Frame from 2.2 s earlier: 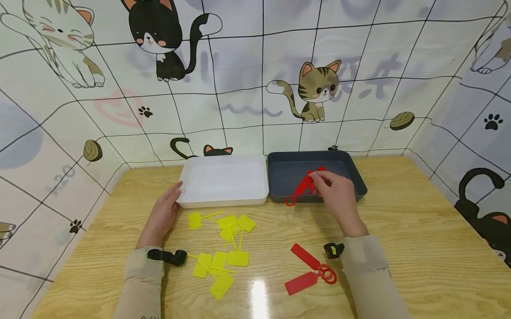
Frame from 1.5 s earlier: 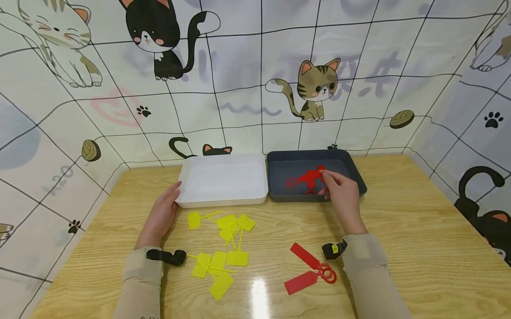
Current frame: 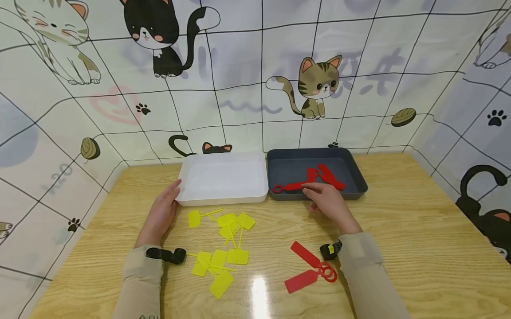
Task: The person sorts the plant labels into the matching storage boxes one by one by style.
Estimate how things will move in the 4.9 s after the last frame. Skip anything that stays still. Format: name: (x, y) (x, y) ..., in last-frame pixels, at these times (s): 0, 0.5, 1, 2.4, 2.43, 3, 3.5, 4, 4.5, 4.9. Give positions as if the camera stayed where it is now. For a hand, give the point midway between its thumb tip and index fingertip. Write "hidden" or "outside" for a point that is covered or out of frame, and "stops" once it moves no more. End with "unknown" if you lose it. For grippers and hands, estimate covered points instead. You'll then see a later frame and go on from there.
right hand: (306, 188) (305, 190) (305, 190) (303, 192) (303, 192) (304, 192) (304, 192) (303, 183) (293, 204) (306, 248)

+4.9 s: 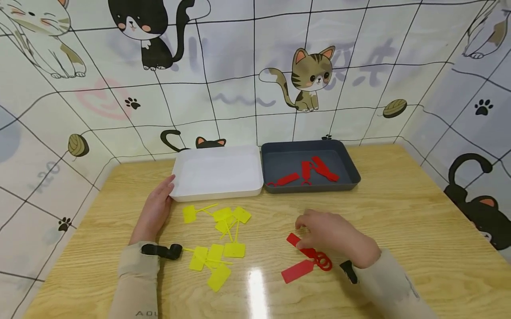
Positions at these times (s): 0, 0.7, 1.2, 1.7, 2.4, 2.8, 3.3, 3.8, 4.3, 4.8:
red plant label with ring: (306, 249) (298, 251) (296, 243) (296, 240) (298, 238) (303, 223) (306, 218) (309, 214) (309, 194) (308, 173)
red plant label with ring: (302, 269) (295, 267) (296, 248) (296, 244) (303, 249) stops
right hand: (302, 240) (300, 262) (302, 247) (303, 246) (300, 241) (299, 220) (304, 220) (307, 211) (304, 186) (312, 165)

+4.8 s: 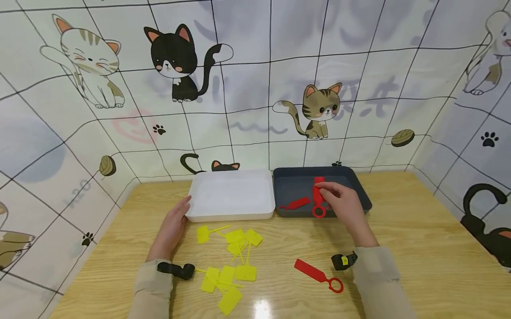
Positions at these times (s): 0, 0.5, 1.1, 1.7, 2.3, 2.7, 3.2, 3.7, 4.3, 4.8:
red plant label with ring: (319, 195) (327, 191) (338, 195) (338, 200) (336, 199) stops
right hand: (322, 187) (335, 186) (348, 191) (349, 196) (346, 196) (343, 198) (340, 192) (326, 182) (295, 210) (305, 237)

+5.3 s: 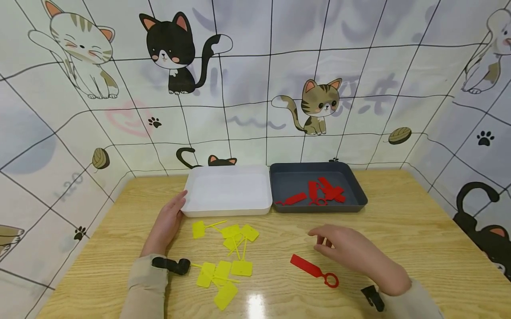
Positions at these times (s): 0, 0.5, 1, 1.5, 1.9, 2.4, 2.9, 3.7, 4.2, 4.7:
red plant label with ring: (310, 268) (310, 268) (308, 268) (305, 273) (305, 274) (307, 271) (307, 270) (309, 264) (307, 244) (294, 214)
right hand: (316, 243) (313, 265) (309, 273) (307, 276) (308, 275) (312, 274) (311, 271) (306, 261) (305, 240) (296, 204)

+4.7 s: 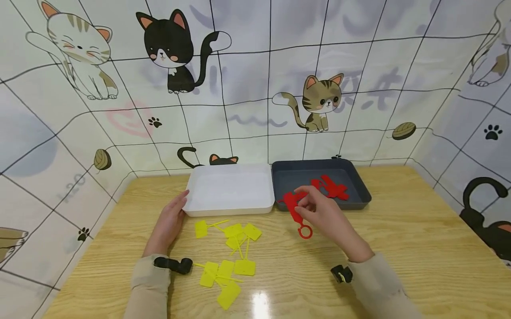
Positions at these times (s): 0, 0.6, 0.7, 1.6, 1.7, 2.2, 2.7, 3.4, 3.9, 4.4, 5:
red plant label with ring: (296, 213) (284, 194) (285, 191) (296, 190) (298, 189) (303, 187) (299, 186) (295, 190) (293, 191) stops
right hand: (298, 203) (287, 189) (287, 185) (300, 183) (302, 183) (308, 181) (305, 183) (299, 192) (296, 193) stops

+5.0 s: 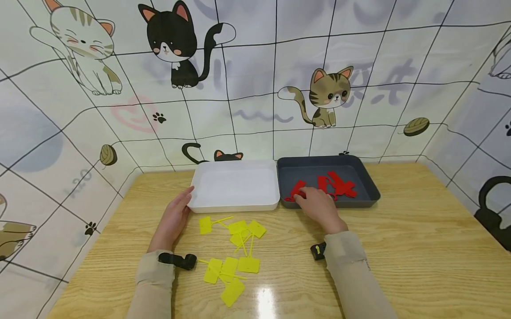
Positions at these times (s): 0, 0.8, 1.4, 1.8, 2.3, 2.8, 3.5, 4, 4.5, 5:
right hand: (299, 194) (306, 181) (352, 168) (371, 171) (383, 176) (380, 180) (377, 186) stops

